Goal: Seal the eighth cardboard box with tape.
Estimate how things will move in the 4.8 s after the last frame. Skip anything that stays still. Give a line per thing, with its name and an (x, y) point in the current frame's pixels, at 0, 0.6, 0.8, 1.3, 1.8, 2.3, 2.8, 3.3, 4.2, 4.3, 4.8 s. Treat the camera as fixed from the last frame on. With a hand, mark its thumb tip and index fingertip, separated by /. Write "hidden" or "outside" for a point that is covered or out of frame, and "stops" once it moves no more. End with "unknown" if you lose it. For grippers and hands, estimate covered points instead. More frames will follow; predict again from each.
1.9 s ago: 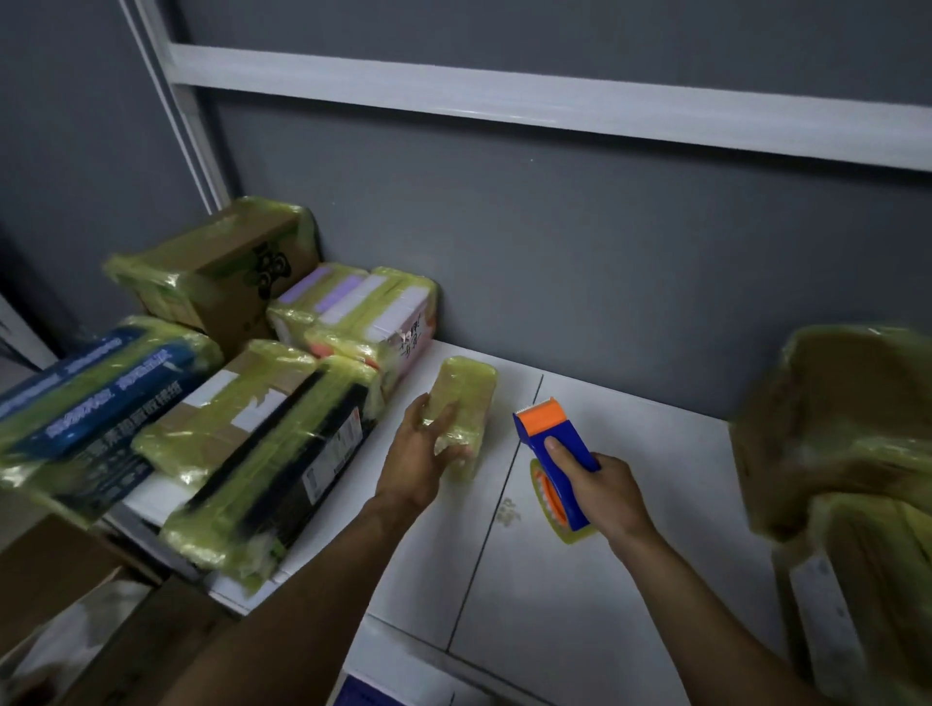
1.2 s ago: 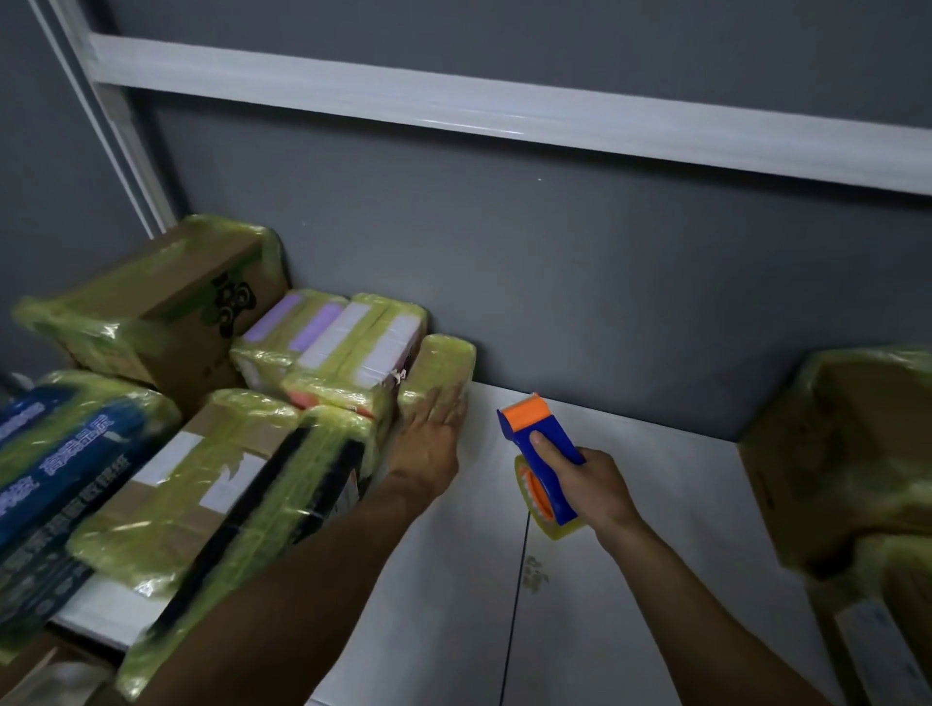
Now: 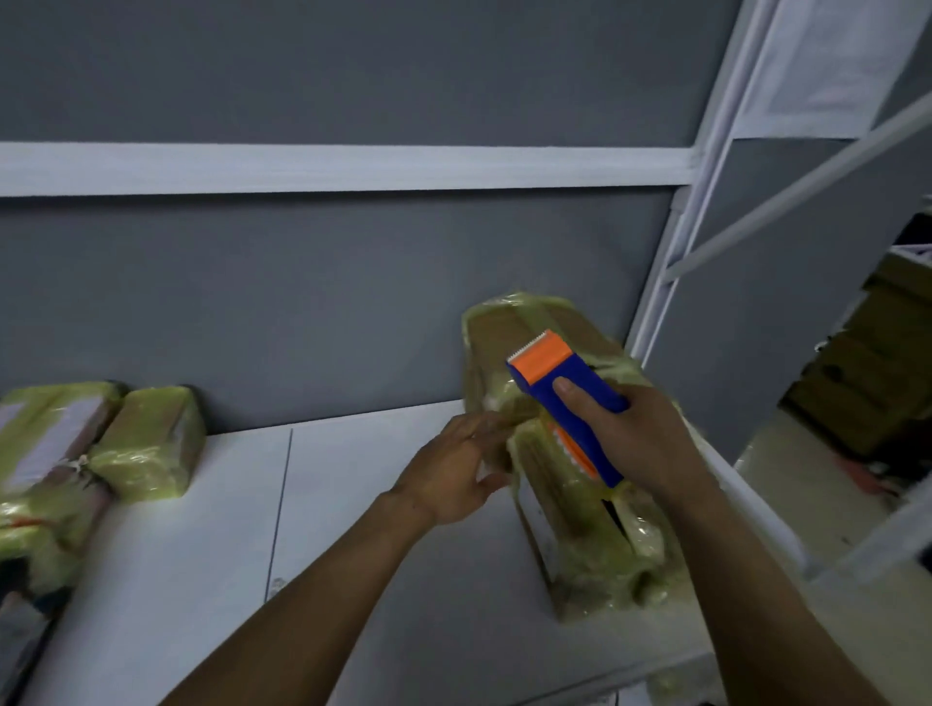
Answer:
blue and orange tape dispenser: (571, 408) (659, 453) (620, 464) (474, 468) (379, 501) (335, 524) (347, 526) (351, 514) (357, 522) (368, 529) (367, 536)
oblong cardboard box with white label: (580, 520) (592, 545) (543, 554) (417, 552) (380, 599) (373, 609) stops
left hand: (511, 474)/(518, 425) (597, 587)/(577, 508) (566, 600)/(527, 520) (417, 581)/(379, 511) (337, 641)/(302, 548) (243, 582)/(271, 570) (251, 559)/(279, 543) (200, 549)/(221, 545) (121, 579)/(126, 581) (143, 587)/(150, 591) (201, 625)/(200, 626)
right hand: (562, 381)/(574, 425) (649, 426)/(651, 472) (608, 436)/(618, 481) (459, 438)/(498, 477) (347, 470)/(405, 496) (295, 518)/(342, 507) (320, 517)/(347, 508) (324, 502)/(358, 495) (311, 529)/(365, 498) (317, 530)/(378, 506) (311, 548)/(392, 510)

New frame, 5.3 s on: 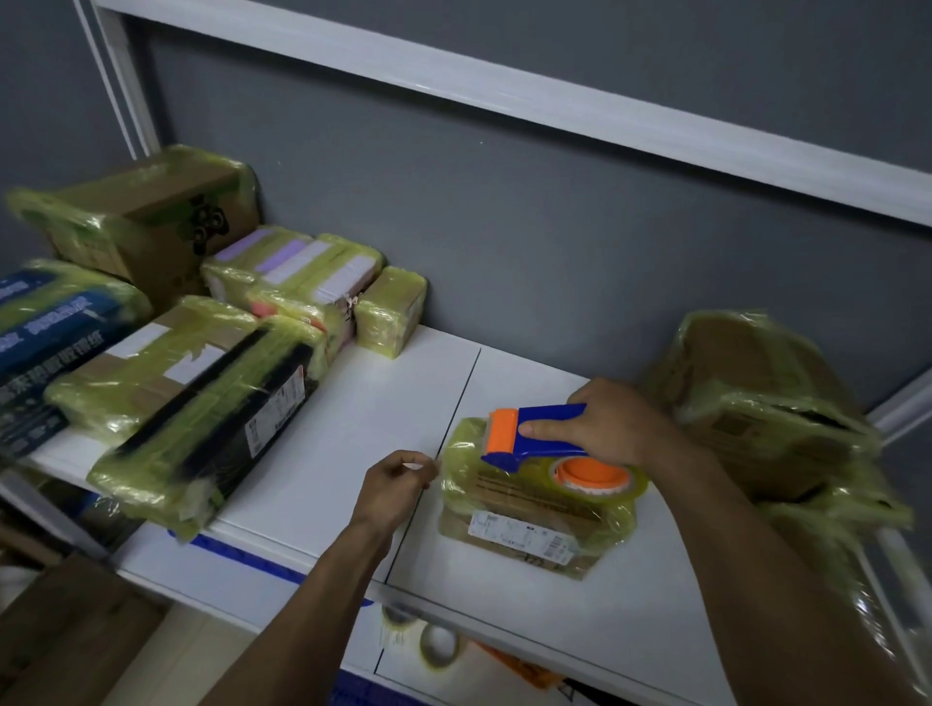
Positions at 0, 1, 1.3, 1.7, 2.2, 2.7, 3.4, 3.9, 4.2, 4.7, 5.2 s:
blue and orange tape dispenser: (559, 444) (565, 448) (556, 444) (487, 427) (470, 414) (516, 411) (514, 428) (482, 419) (489, 419) (500, 431) (506, 440)
oblong cardboard box with white label: (534, 502) (544, 511) (541, 508) (477, 483) (457, 475) (451, 462) (455, 468) (430, 458) (428, 459) (429, 462) (432, 466)
left hand: (430, 470)/(435, 468) (454, 446)/(485, 475) (467, 461)/(482, 463) (398, 425)/(400, 390) (423, 466)/(399, 394) (411, 462)/(386, 403) (452, 481)/(433, 408) (431, 482)/(419, 390) (428, 475)/(417, 392) (451, 490)/(432, 393) (455, 490)/(437, 400)
right hand: (520, 423)/(582, 435) (534, 420)/(577, 435) (534, 396)/(561, 398) (480, 405)/(506, 385) (468, 391)/(484, 382) (509, 387)/(519, 406) (514, 398)/(513, 410) (480, 387)/(485, 404) (486, 389)/(495, 407) (499, 399)/(503, 419) (500, 408)/(507, 434)

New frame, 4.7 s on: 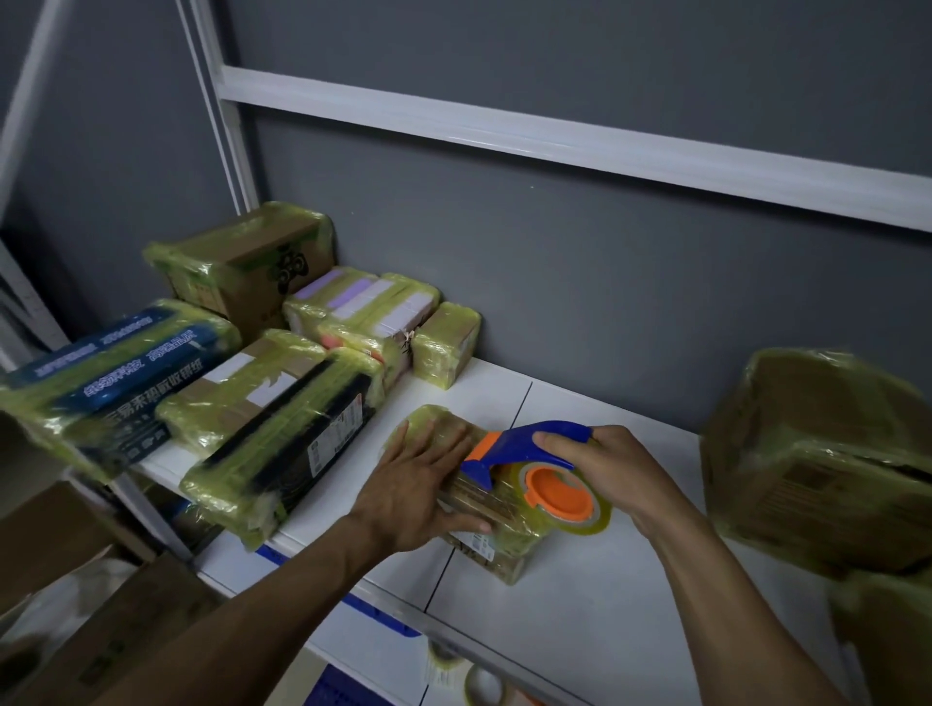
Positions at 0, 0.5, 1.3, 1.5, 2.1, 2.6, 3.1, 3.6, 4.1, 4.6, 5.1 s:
blue and orange tape dispenser: (536, 467) (542, 477) (544, 494) (540, 499) (568, 521) (568, 526) (599, 553) (565, 532) (551, 520) (569, 554) (606, 581)
oblong cardboard box with white label: (466, 493) (468, 497) (456, 490) (453, 490) (457, 489) (459, 487) (470, 485) (459, 460) (450, 447) (454, 442) (460, 448)
left hand: (487, 524)/(473, 426) (492, 524)/(478, 433) (471, 531)/(480, 434) (482, 532)/(481, 445) (483, 529)/(481, 447) (511, 543)/(511, 459) (513, 539)/(516, 465) (496, 512)/(495, 451) (489, 500)/(491, 446) (485, 491)/(489, 441) (494, 498)/(486, 441)
right hand: (535, 435)/(541, 455) (535, 444)/(545, 471) (535, 461)/(543, 488) (532, 468)/(539, 490) (566, 492)/(566, 505) (567, 497)/(567, 508) (598, 524)/(595, 543) (564, 514)/(567, 524) (533, 491)/(553, 518) (555, 525)/(570, 556) (597, 553)/(611, 589)

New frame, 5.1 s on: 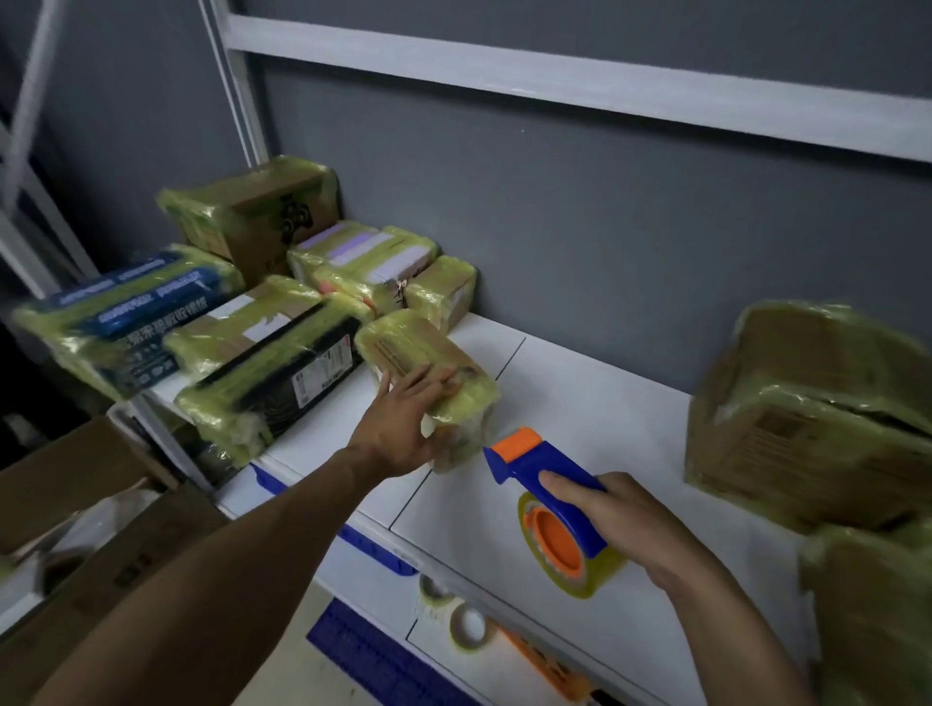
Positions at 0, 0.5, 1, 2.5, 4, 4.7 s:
blue and orange tape dispenser: (550, 505) (553, 519) (548, 531) (537, 479) (531, 466) (525, 472)
oblong cardboard box with white label: (427, 383) (431, 390) (427, 390) (415, 381) (471, 385) (471, 385)
left hand: (454, 429)/(456, 380) (489, 424)/(459, 376) (488, 426)/(456, 377) (480, 430)/(453, 387) (475, 410)/(483, 421) (470, 423)/(482, 432)
right hand: (540, 477)/(558, 516) (538, 491)/(554, 531) (532, 506)/(557, 538) (532, 451)/(550, 491) (521, 459)/(524, 459) (519, 476)/(523, 466)

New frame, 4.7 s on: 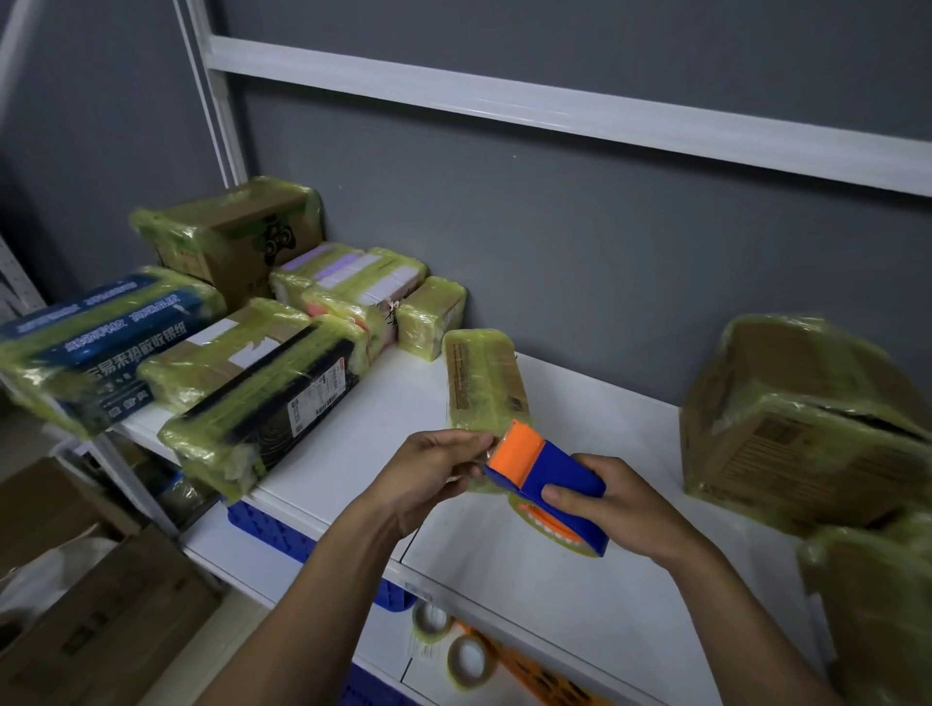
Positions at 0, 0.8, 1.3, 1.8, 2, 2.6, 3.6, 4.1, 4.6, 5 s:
blue and orange tape dispenser: (548, 488) (536, 480) (547, 482) (531, 448) (533, 444) (519, 426) (523, 431) (531, 434) (560, 427) (561, 430)
left hand: (489, 440)/(501, 448) (459, 438)/(473, 437) (424, 416)/(424, 432) (404, 417)/(411, 419) (401, 411)/(408, 415) (424, 422)/(430, 425) (457, 441)/(457, 396) (452, 440)/(455, 410) (461, 439)/(474, 414) (474, 442)/(474, 417)
right hand: (546, 492)/(542, 482) (532, 483)/(533, 473) (535, 493)/(558, 488) (507, 443)/(562, 450) (510, 444)/(561, 438) (489, 434)/(540, 399) (494, 433)/(540, 411) (504, 434)/(550, 421) (532, 427)/(578, 415) (532, 428)/(580, 421)

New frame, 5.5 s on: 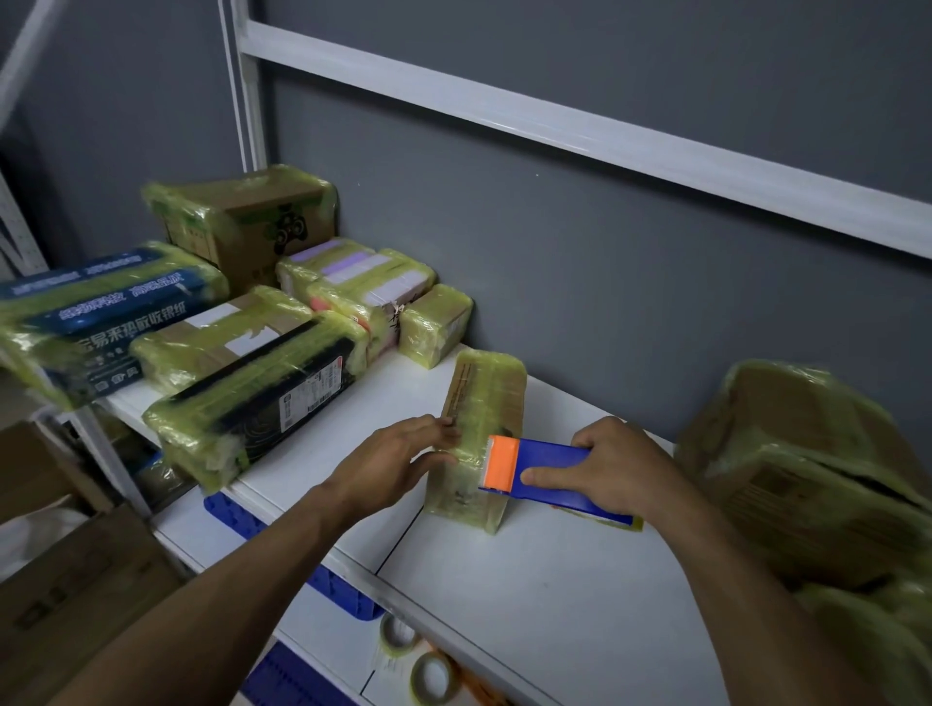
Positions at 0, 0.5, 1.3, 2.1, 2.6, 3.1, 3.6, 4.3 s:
blue and orange tape dispenser: (556, 477) (553, 481) (564, 491) (557, 495) (584, 504) (574, 512) (591, 538) (556, 534)
oblong cardboard box with white label: (478, 435) (474, 434) (474, 437) (481, 431) (481, 432) (482, 433) (493, 440) (498, 440)
left hand: (447, 457)/(453, 441) (428, 469)/(468, 434) (460, 462)/(464, 450) (477, 462)/(490, 442) (459, 463)/(496, 432) (477, 474)/(488, 453) (472, 465)/(474, 453) (506, 478)/(495, 449)
right hand: (521, 474)/(583, 478) (519, 475)/(569, 474) (529, 477)/(569, 482) (533, 484)/(584, 496) (557, 491)/(598, 500) (547, 500)/(585, 509) (570, 529)/(606, 536) (535, 516)/(573, 541)

